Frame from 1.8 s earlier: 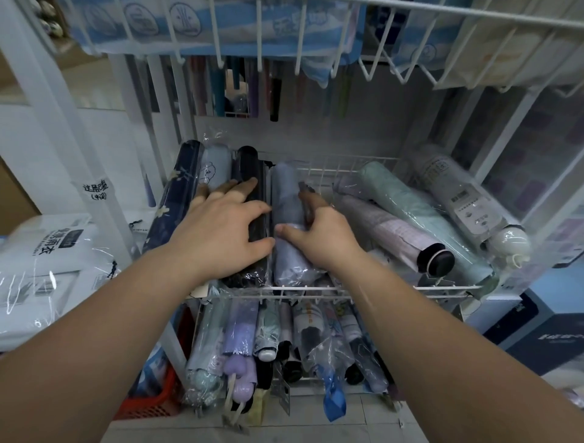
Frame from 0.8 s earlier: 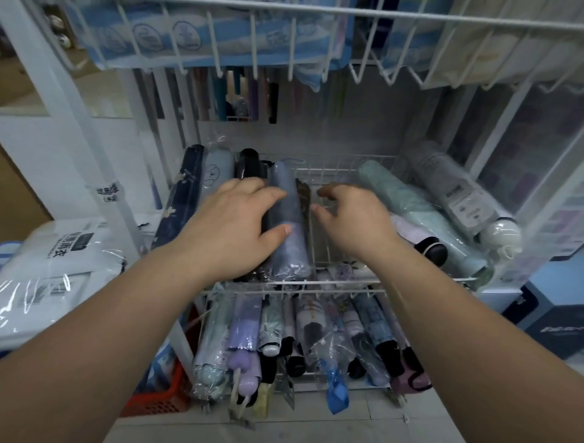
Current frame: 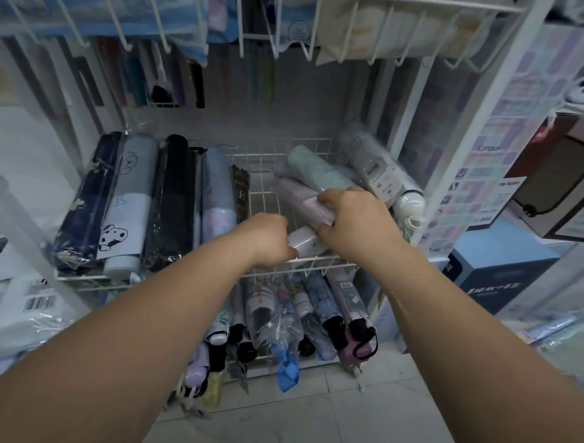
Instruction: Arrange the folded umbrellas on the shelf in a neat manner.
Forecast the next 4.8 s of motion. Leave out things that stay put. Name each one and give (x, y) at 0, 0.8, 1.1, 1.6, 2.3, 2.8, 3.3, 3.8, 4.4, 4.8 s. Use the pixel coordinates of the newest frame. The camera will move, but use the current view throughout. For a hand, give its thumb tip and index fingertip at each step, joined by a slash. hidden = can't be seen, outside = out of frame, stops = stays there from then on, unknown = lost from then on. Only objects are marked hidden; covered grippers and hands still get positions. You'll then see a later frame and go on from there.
pink checked folded umbrella: (308, 205) (314, 196) (304, 185) (307, 184) (303, 189) (308, 191) (307, 173) (283, 193) (249, 205) (250, 178)
small white floral folded umbrella: (306, 242) (305, 230) (287, 222) (263, 201) (260, 226) (250, 241) (273, 220) (282, 241) stops
white folded umbrella with barcode label: (379, 174) (379, 174) (379, 174) (379, 174) (379, 174) (379, 174) (379, 174) (379, 174) (379, 174) (351, 204)
mint green folded umbrella: (318, 172) (318, 172) (318, 172) (318, 172) (318, 172) (318, 172) (318, 172) (318, 172) (277, 182) (315, 203)
left hand: (298, 252)/(281, 239) (294, 226)/(300, 209) (267, 220)/(277, 207) (233, 201)/(255, 189) (273, 252)/(271, 209) (270, 221)/(283, 199) (269, 197)/(273, 173) (246, 188)/(256, 185) (246, 221)/(249, 196) (307, 212)/(312, 189)
right hand: (321, 224)/(319, 201) (330, 202)/(328, 181) (324, 194)/(324, 165) (326, 193)/(332, 165) (316, 204)/(320, 177) (323, 209)/(329, 191) (334, 184)/(326, 160) (294, 211)/(295, 180) (286, 212)/(289, 208) (349, 233)/(346, 178)

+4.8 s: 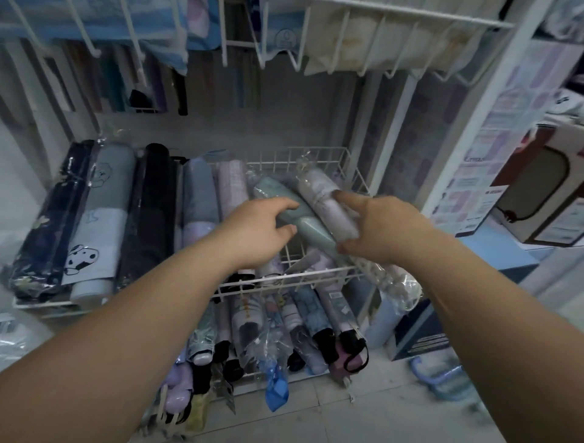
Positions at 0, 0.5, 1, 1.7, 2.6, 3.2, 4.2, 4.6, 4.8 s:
white folded umbrella with barcode label: (339, 217) (312, 206) (186, 207) stops
mint green folded umbrella: (303, 217) (310, 219) (315, 221) (320, 227) (290, 190) (284, 221) (287, 196) stops
lavender cartoon folded umbrella: hidden hidden (333, 205) (312, 188) (331, 201) (325, 209) (292, 195) (286, 209) (285, 212)
lavender cartoon folded umbrella: hidden hidden hidden hidden hidden (338, 190) (338, 190) (328, 218) (327, 219)
left hand: (295, 225)/(299, 201) (290, 192)/(289, 163) (201, 199)/(204, 180) (310, 212)/(306, 193) (292, 189)/(301, 160) (302, 231)/(286, 194) (291, 187)/(270, 152) (287, 207)/(273, 167) (285, 211)/(273, 173)
right hand: (338, 246)/(334, 189) (290, 203)/(313, 170) (197, 213)/(205, 193) (322, 211)/(319, 186) (325, 202)/(326, 180) (329, 213)/(329, 193) (299, 200)/(297, 180) (310, 226)/(321, 202) (305, 236)/(326, 202)

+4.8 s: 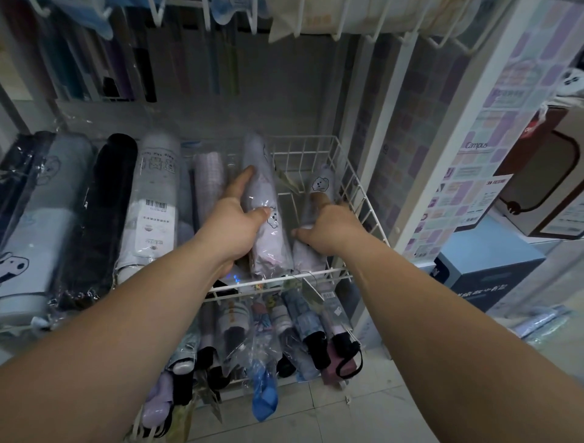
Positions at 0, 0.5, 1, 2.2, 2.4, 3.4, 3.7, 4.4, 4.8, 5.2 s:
white folded umbrella with barcode label: (151, 208) (151, 208) (151, 208) (151, 208) (151, 208) (150, 213) (151, 215) (252, 205) stops
lavender cartoon folded umbrella: (265, 208) (266, 208) (280, 203) (312, 217) (312, 218) (267, 200) stops
lavender cartoon folded umbrella: (316, 215) (321, 191) (330, 209) (326, 196) stops
left hand: (268, 207)/(253, 165) (266, 207)/(253, 166) (278, 197)/(273, 159) (310, 256)/(305, 202) (309, 255)/(309, 199) (152, 225)/(142, 189) (156, 236)/(157, 195) (251, 227)/(246, 188) (242, 224)/(255, 189) (236, 231)/(253, 201)
right hand: (292, 234)/(315, 196) (312, 222)/(306, 184) (335, 206)/(327, 184) (321, 222)/(315, 201) (321, 222)/(312, 206) (135, 201)/(167, 179) (145, 207)/(173, 177) (246, 221)/(262, 183) (247, 219)/(267, 197) (241, 222)/(265, 175)

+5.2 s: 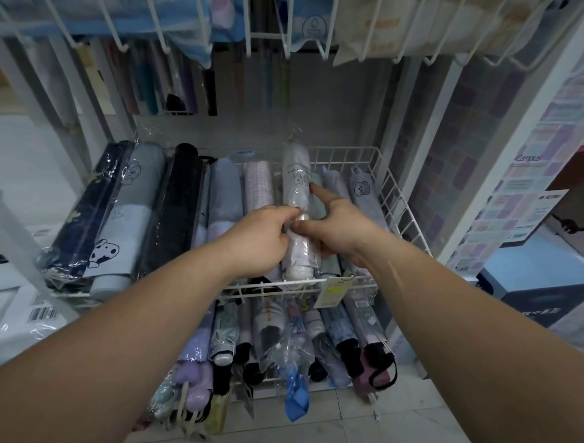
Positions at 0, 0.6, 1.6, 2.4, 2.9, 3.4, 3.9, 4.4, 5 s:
white folded umbrella with barcode label: (299, 210) (308, 209) (308, 222) (295, 215) (291, 191) stops
black folded umbrella: (174, 212) (174, 212) (174, 212) (174, 212) (172, 218) (170, 218) (214, 189) (337, 198) (331, 215)
left hand: (282, 233)/(297, 206) (313, 234)/(302, 186) (317, 275)/(304, 195) (291, 250)/(292, 213) (167, 205)/(169, 183) (169, 228)/(166, 198) (216, 209)/(206, 166) (340, 219)/(323, 180) (336, 239)/(325, 203)
right hand: (287, 225)/(309, 183) (307, 208)/(311, 176) (296, 214)/(312, 188) (285, 226)/(299, 196) (176, 209)/(194, 187) (161, 220)/(190, 182) (216, 196)/(232, 158) (338, 203)/(345, 173) (328, 217)/(334, 192)

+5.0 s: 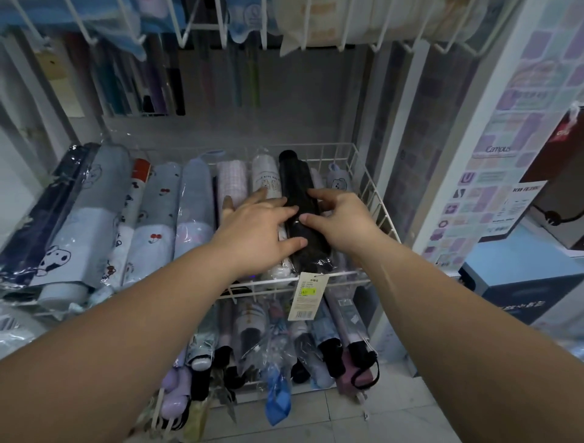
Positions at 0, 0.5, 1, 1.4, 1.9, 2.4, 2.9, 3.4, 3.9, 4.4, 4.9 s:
light blue dog-print folded umbrella: (89, 224) (89, 224) (81, 225) (90, 223) (257, 192) (341, 206) (318, 209) (323, 209) (321, 213) (306, 205) (306, 205)
navy floral folded umbrella: (47, 215) (47, 215) (47, 215) (47, 215) (47, 215) (47, 215) (47, 215) (47, 215) (47, 215) (47, 215) (71, 204)
left hand: (308, 237)/(298, 201) (240, 210)/(239, 177) (74, 215)/(80, 208) (92, 218)/(103, 198) (261, 201)/(258, 167) (330, 238)/(327, 209) (309, 227)/(303, 202) (311, 227)/(306, 205) (313, 229)/(309, 197) (159, 198)/(155, 171) (53, 204)/(58, 199)
right hand: (301, 215)/(309, 189) (250, 194)/(259, 172) (91, 208)/(118, 190) (103, 206)/(133, 178) (265, 182)/(274, 157) (344, 198)/(344, 175) (327, 202)/(325, 182) (324, 201)/(329, 182) (324, 207)/(326, 199) (222, 181)/(224, 169) (93, 207)/(81, 199)

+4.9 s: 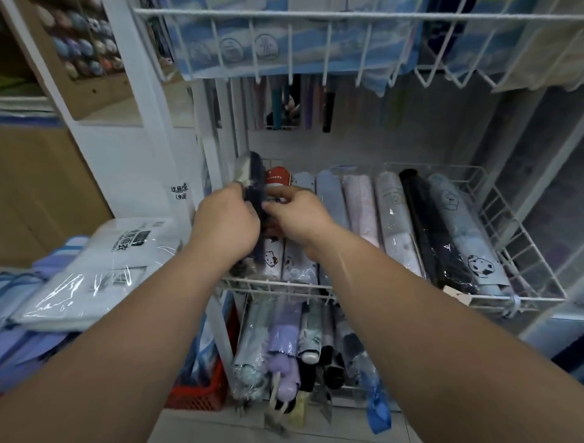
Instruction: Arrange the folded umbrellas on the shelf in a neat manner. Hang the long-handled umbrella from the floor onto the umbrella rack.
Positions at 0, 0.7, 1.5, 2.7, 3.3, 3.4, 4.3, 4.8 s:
navy floral folded umbrella: (253, 203) (327, 202) (481, 211) (482, 233) (483, 210) (486, 221) (518, 255) hidden
left hand: (244, 201)/(241, 198) (329, 198)/(322, 171) (475, 219)/(475, 199) (461, 242)/(460, 210) (468, 243)/(464, 209) (466, 237)/(459, 207) outside outside
right hand: (265, 206)/(258, 199) (331, 194)/(332, 173) (495, 200)/(503, 174) (498, 212)/(489, 198) (489, 241)/(465, 219) (492, 238)/(471, 216) outside outside

